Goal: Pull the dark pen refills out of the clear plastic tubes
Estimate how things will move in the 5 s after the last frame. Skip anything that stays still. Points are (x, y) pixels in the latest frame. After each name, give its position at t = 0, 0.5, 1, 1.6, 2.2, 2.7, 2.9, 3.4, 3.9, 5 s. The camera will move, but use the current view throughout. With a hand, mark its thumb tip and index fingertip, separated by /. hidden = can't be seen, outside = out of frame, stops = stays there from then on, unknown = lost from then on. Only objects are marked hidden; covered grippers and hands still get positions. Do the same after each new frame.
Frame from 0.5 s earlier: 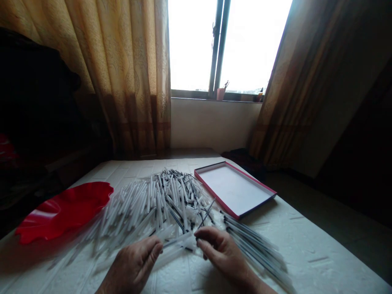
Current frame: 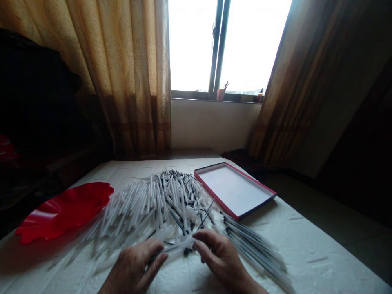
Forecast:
clear plastic pen tube: (176, 247) (168, 236) (164, 228) (165, 243) (169, 243) (180, 252) (182, 256) (178, 280) hidden hidden
left hand: (164, 255)/(162, 260) (160, 247)/(161, 241) (154, 240)/(164, 232) (159, 259)/(171, 230) (165, 258)/(174, 241) (163, 258)/(168, 249) (165, 264)/(169, 253) (169, 280)/outside (160, 260)/(159, 268) (158, 267)/(160, 269)
right hand: (193, 242)/(190, 243) (232, 205)/(232, 206) (205, 235)/(204, 235) (196, 250)/(192, 258) (187, 266)/(192, 279) (198, 240)/(195, 264) (191, 252)/(193, 270) (194, 278)/(198, 273) (197, 259)/(197, 258) (224, 229)/(224, 234)

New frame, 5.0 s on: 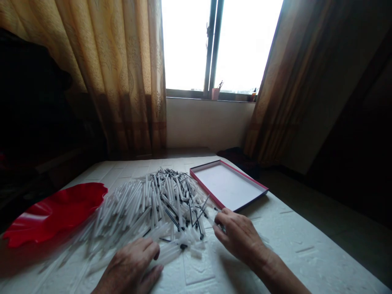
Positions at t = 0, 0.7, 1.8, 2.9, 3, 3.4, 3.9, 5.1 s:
clear pen tube with dark refill: (214, 222) (176, 247) (172, 242) (172, 241) (173, 242) (174, 242) (175, 240) hidden
left hand: (154, 264)/(155, 266) (164, 264)/(167, 253) (160, 257)/(160, 246) (160, 256)/(160, 244) (159, 254)/(160, 247) (160, 257)/(161, 247) (160, 254)/(161, 251) unknown
right hand: (218, 224)/(218, 229) (185, 239)/(188, 242) (197, 231)/(193, 231) (197, 230)/(194, 230) (197, 231)/(195, 231) (197, 231)/(195, 230) (197, 231)/(194, 231) (216, 235)/(209, 238)

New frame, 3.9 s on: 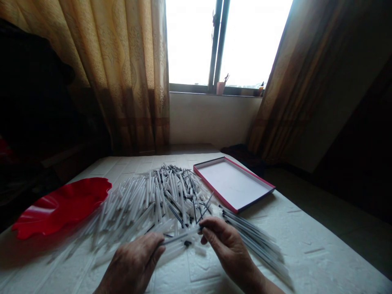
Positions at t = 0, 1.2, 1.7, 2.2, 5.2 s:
clear pen tube with dark refill: (179, 237) hidden (183, 250) (182, 242) (183, 277)
right hand: (202, 228)/(199, 228) (220, 232)/(213, 235) (206, 240)/(201, 243) (209, 221)/(211, 230) (184, 280)/(201, 280)

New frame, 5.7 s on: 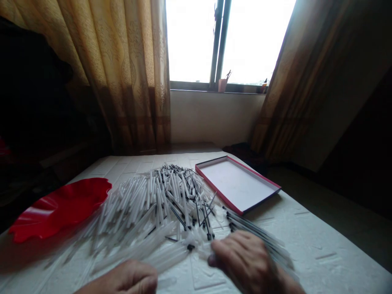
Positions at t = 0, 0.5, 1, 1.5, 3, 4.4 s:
right hand: (209, 265)/(210, 260) (219, 219)/(221, 223) (253, 218)/(249, 221) (255, 224)/(250, 225) (211, 217)/(210, 220) (207, 226)/(201, 225)

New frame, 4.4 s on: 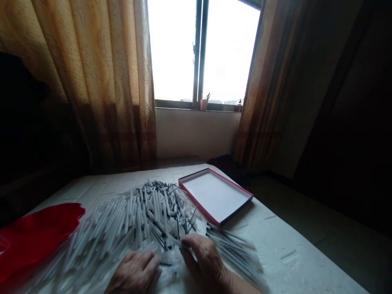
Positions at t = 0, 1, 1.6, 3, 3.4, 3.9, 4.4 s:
right hand: (186, 246)/(180, 246) (185, 243)/(180, 244) (189, 241)/(184, 240) (195, 240)/(190, 239) (196, 241)/(192, 241) (193, 247)/(189, 248) (193, 250)/(187, 249)

